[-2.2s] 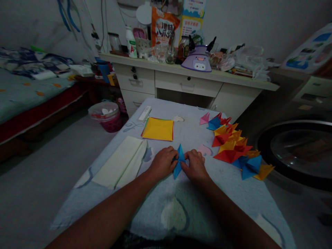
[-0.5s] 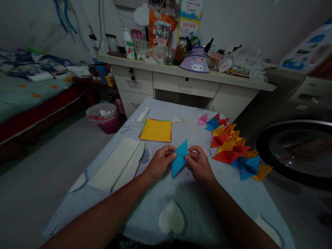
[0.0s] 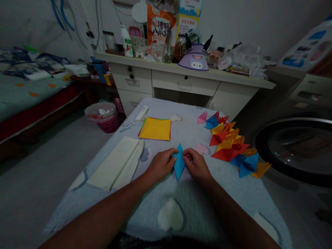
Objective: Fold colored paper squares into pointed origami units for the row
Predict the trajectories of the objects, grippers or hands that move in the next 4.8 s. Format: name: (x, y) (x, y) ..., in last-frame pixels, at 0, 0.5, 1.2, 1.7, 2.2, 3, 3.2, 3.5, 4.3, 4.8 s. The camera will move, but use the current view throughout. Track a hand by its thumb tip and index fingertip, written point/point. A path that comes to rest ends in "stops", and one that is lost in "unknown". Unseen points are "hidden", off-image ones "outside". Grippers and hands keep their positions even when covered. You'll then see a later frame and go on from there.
left hand: (176, 159)/(180, 154) (174, 161)/(179, 159) (173, 165)/(177, 162) (173, 160)/(176, 150) (176, 162)/(177, 157) (168, 163)/(177, 158) (168, 163)/(177, 158) (169, 163)/(176, 157) (175, 160)/(176, 150) (175, 160)/(172, 159)
right hand: (184, 157)/(182, 157) (187, 165)/(180, 159) (184, 160)/(182, 161) (183, 159)/(183, 156) (182, 159)/(183, 157) (188, 163)/(184, 159) (188, 161)/(184, 159) (184, 160)/(185, 160) stops

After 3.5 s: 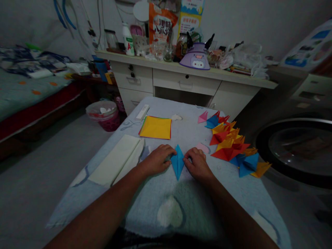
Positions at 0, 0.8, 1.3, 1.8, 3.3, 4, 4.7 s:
blue folded origami paper: (177, 162) (178, 161) (178, 162) (179, 156) (185, 158) (185, 166) (187, 166)
left hand: (169, 162)/(177, 156) (175, 159)/(177, 149) (175, 159)/(172, 158) (177, 155)/(174, 148) (180, 162)/(181, 153) (180, 160)/(180, 157) (180, 160)/(180, 156)
right hand: (185, 159)/(185, 160) (185, 158)/(185, 159) (185, 158)/(184, 159) (184, 155)/(186, 151) (187, 153)/(189, 151) (183, 158)/(183, 156) (188, 158)/(183, 155)

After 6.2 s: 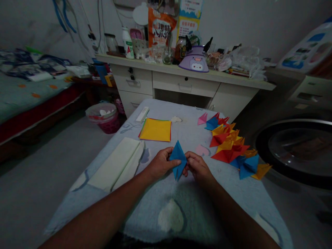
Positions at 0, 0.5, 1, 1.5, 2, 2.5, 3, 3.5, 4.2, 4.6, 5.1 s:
blue folded origami paper: (178, 158) (180, 160) (184, 162) (179, 156) (175, 153) (172, 152) (179, 163) stops
left hand: (183, 162)/(180, 156) (184, 164)/(179, 164) (184, 165)/(178, 167) (175, 154)/(172, 151) (175, 150)/(174, 151) (174, 148)/(172, 151) (178, 161)/(176, 147) (179, 165)/(180, 162) (179, 167)/(183, 164) (180, 168)/(182, 165) (180, 168)/(185, 163)
right hand: (187, 159)/(183, 163) (182, 161)/(183, 160) (189, 156)/(190, 158) (191, 160)/(192, 160) (180, 165)/(184, 168) (179, 169)/(183, 168) (181, 160)/(184, 157) (183, 162)/(182, 156) (186, 161)/(179, 152) (186, 159)/(180, 150) (185, 150)/(178, 147)

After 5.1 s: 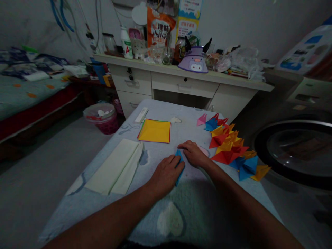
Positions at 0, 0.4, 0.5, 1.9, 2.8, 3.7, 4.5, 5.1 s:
left hand: (179, 170)/(184, 165) (179, 170)/(184, 166) (179, 170)/(184, 166) (180, 172)/(184, 167) (179, 172)/(183, 167) (180, 172)/(183, 168) (179, 175)/(181, 172) (177, 184)/(181, 178)
right hand: (185, 151)/(178, 148) (183, 150)/(179, 149) (183, 150)/(179, 149) (179, 152)/(181, 148) (179, 147)/(181, 146) (177, 147)/(181, 145) (175, 153)/(181, 145) (176, 147)/(181, 144)

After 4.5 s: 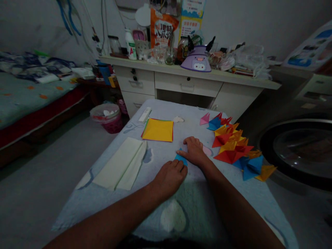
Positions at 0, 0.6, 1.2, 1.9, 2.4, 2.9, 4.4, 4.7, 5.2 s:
left hand: (182, 174)/(184, 171) (180, 183)/(184, 177) (180, 183)/(183, 179) unknown
right hand: (178, 152)/(184, 144) (179, 146)/(184, 144) (181, 164)/(183, 143) (179, 164)/(183, 142) (179, 164)/(183, 144) (181, 163)/(184, 144) (188, 161)/(186, 163) (188, 159)/(188, 163) (182, 158)/(187, 153)

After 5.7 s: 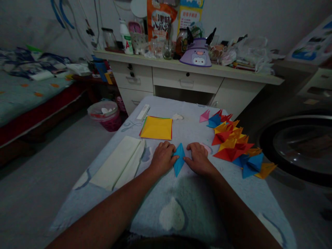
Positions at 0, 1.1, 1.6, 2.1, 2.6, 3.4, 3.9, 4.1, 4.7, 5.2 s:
blue folded origami paper: (179, 159) (179, 155) (180, 149) (179, 143) (179, 154) (178, 159) (178, 151) stops
left hand: (177, 157)/(175, 153) (182, 154)/(181, 155) (176, 149)/(172, 147) (180, 150)/(180, 145) (178, 149)/(174, 144) (170, 156)/(176, 154) (175, 156)/(174, 156) (174, 154)/(173, 156) (173, 154)/(175, 153) (175, 155)/(175, 153)
right hand: (185, 157)/(187, 150) (183, 154)/(183, 152) (183, 153)/(185, 153) (180, 157)/(179, 153) (185, 151)/(187, 151) (186, 161)/(180, 156) (184, 155)/(183, 156) (183, 154)/(183, 156) (183, 154)/(180, 153) (179, 154)/(181, 152)

